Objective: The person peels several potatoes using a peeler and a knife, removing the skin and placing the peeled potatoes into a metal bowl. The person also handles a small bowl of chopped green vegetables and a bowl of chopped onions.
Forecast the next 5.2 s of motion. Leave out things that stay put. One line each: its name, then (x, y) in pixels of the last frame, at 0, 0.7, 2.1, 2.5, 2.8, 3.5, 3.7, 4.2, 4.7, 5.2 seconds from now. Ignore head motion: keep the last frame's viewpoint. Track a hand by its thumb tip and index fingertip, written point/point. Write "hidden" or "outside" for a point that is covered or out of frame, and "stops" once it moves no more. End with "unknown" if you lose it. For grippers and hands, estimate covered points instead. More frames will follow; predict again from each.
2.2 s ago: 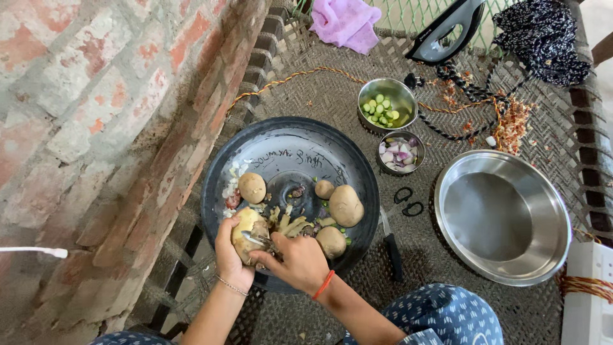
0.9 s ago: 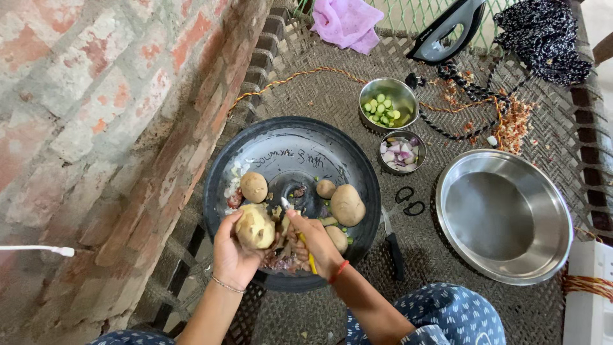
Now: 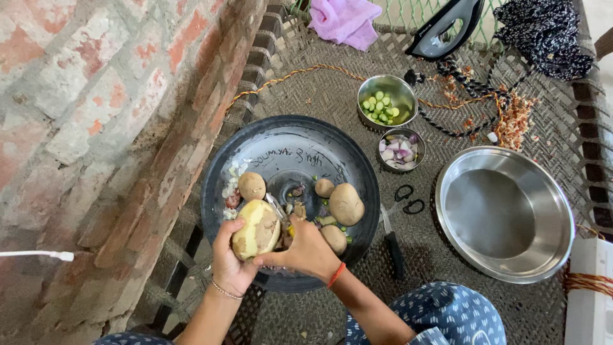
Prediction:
yellow-handled peeler: (289, 228) (280, 239) (280, 239) (291, 234) (305, 236) (281, 247) (286, 242) (285, 237) (294, 228) (294, 235)
left hand: (237, 220)/(256, 213) (233, 223)/(246, 214) (241, 221)/(254, 213) (234, 215)/(246, 213) (248, 214)/(259, 214) (245, 213)/(252, 212) (241, 213)/(248, 211) (242, 212)/(255, 214) (256, 212)/(250, 202) (241, 210)/(260, 215)
right hand: (256, 267)/(287, 233) (253, 261)/(279, 238) (253, 267)/(281, 234) (285, 215)/(285, 237) (303, 205)/(304, 233) (261, 257)/(281, 238) (260, 257)/(281, 235) (261, 254)/(281, 236) (264, 259)/(294, 226) (280, 229)/(277, 229)

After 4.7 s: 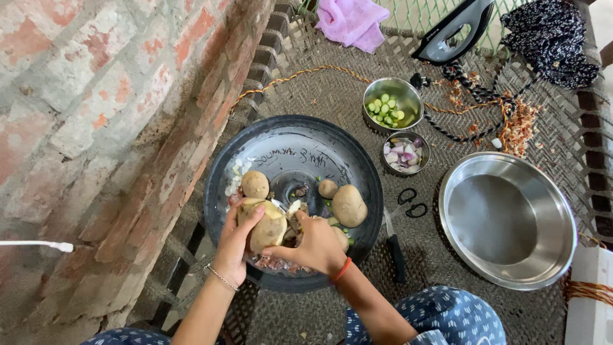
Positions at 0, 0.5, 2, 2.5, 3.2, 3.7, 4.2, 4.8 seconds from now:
yellow-handled peeler: (298, 227) (297, 234) (293, 238) (306, 223) (278, 243) (294, 226) (286, 236) (305, 221)
left hand: (260, 211)/(254, 201) (245, 208)/(263, 213) (247, 207)/(262, 211) (258, 216)/(267, 205) (239, 210)/(245, 200) (252, 221)/(262, 199) (241, 221)/(250, 202) (253, 213)/(251, 200)
right hand: (267, 257)/(297, 226) (284, 228)/(281, 228) (269, 240)/(282, 242) (282, 231)/(292, 217) (263, 245)/(278, 234) (265, 267)/(295, 223) (257, 263)/(286, 235) (288, 221)/(302, 204)

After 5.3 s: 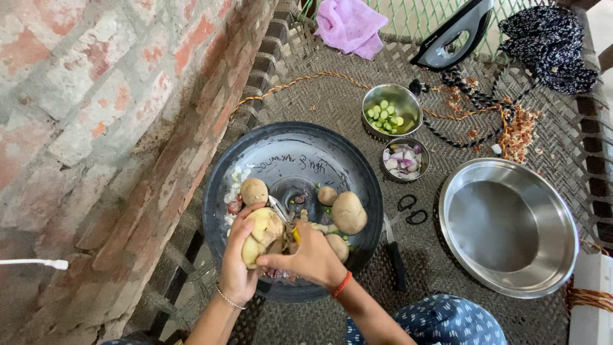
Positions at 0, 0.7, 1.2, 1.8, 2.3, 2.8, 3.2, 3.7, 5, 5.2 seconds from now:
large potato, partly peeled: (261, 235) (258, 234) (262, 233) (255, 234) (252, 240) (253, 235) (242, 222) (246, 234) stops
yellow-handled peeler: (294, 231) (272, 247) (281, 240) (295, 235) (278, 248) (281, 248) (286, 243) (278, 243) (281, 243) (273, 246)
left hand: (251, 222)/(263, 207) (241, 221)/(259, 205) (247, 214)/(260, 206) (238, 214)/(254, 209) (240, 218)/(256, 212) (238, 220)/(247, 209) (244, 224)/(225, 196) (230, 214)/(235, 200) (242, 225)/(242, 209) (239, 224)/(238, 210)
right hand: (262, 265)/(292, 234) (254, 256)/(279, 249) (254, 270)/(288, 233) (263, 264)/(284, 228) (252, 272)/(278, 238) (261, 267)/(290, 253) (257, 258)/(269, 244) (246, 270)/(274, 245) (248, 262)/(283, 245) (249, 260)/(275, 253)

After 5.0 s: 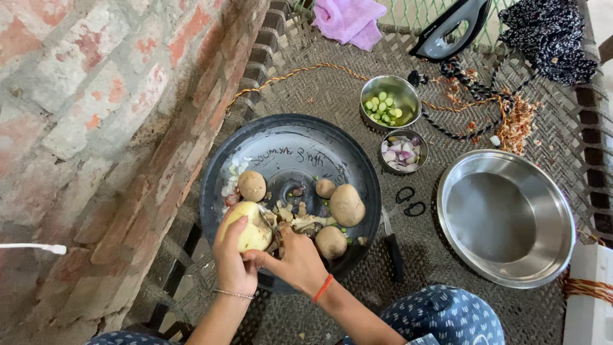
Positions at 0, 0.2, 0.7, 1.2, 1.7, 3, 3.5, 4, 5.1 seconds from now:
large potato, partly peeled: (245, 227) (245, 227) (235, 222) (222, 238) (222, 250) (250, 241) (249, 244) (250, 241) (253, 235)
yellow-handled peeler: (280, 239) (272, 241) (308, 257) (324, 260) (342, 244) hidden (352, 244) stops
black-handled knife: (392, 243) (392, 243) (392, 243) (392, 243) (392, 243) (342, 230) (301, 252) (297, 253) (288, 277)
left hand: (240, 221)/(241, 205) (238, 220)/(237, 206) (211, 211)/(231, 199) (209, 231)/(224, 216) (208, 241)/(226, 225) (247, 239)/(241, 216) (246, 229)/(245, 213) (247, 224)/(244, 211) (255, 233)/(236, 208)
right hand: (248, 258)/(283, 241) (248, 256)/(274, 249) (306, 219)/(310, 253) (304, 264)/(321, 258) (343, 255)/(343, 239) (345, 235)/(338, 223) (298, 253)/(308, 255) (293, 252)/(306, 260) (280, 256)/(281, 276)

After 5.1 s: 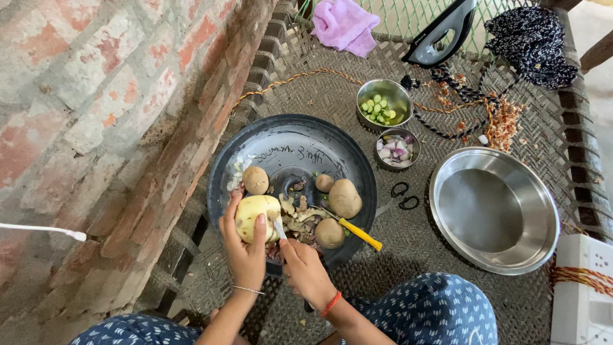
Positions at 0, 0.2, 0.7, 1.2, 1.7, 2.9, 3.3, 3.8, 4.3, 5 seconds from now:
black-handled knife: (290, 259) (297, 246) (289, 262) (288, 255) (296, 265) (303, 246) (298, 256) (298, 249) (293, 265) (323, 233)
left hand: (260, 216)/(242, 194) (253, 211)/(240, 190) (258, 220)/(238, 198) (260, 221)/(238, 198) (274, 228)/(250, 200) (268, 253)/(258, 195) (284, 241)/(267, 192) (276, 247)/(263, 196) (283, 234)/(262, 196) (266, 225)/(251, 190)
right hand: (283, 240)/(283, 260) (287, 238)/(295, 248) (282, 244)/(280, 264) (278, 241)/(281, 255) (289, 237)/(286, 258) (298, 235)/(299, 256) (288, 241)/(291, 263) (288, 241)/(294, 259) (283, 241)/(287, 265) (309, 217)/(318, 242)

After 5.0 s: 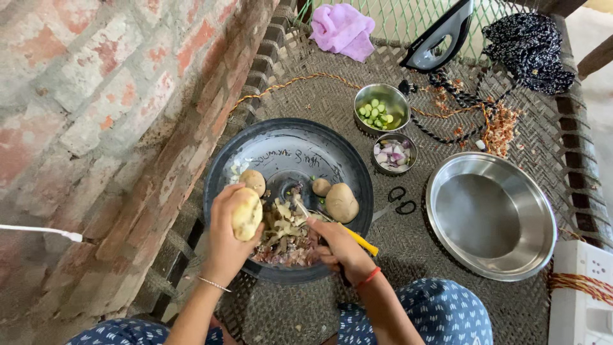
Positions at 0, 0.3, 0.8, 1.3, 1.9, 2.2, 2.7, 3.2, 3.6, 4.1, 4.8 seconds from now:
large potato, partly peeled: (245, 214) (261, 218) (274, 226) (272, 247) (275, 242) (269, 243) (260, 244) (262, 251) (274, 249) (273, 251) (322, 244)
black-handled knife: (320, 236) (308, 225) (318, 227) (303, 237) (293, 257) (293, 259) (283, 267) (291, 282) (313, 234) (331, 260) (389, 238)
small cut piece of potato: hidden hidden hidden hidden hidden hidden hidden hidden (293, 234) (307, 227) (378, 200)
left hand: (263, 227)/(249, 192) (277, 241)/(252, 199) (266, 234)/(266, 207) (262, 229)/(280, 216) (263, 226)/(275, 216) (252, 221)/(271, 215) (257, 227)/(269, 214) (262, 238)/(269, 218) (272, 238)/(277, 219) (275, 237)/(278, 222) (321, 233)/(312, 217)
right hand: (306, 219)/(315, 245) (294, 227)/(301, 233) (289, 252)/(308, 226) (275, 288)/(292, 221) (272, 271)/(275, 255) (280, 262)/(274, 262) (280, 249)/(288, 274) (289, 252)/(292, 291) (289, 250)/(298, 223) (321, 225)/(306, 223) (395, 205)/(383, 207)

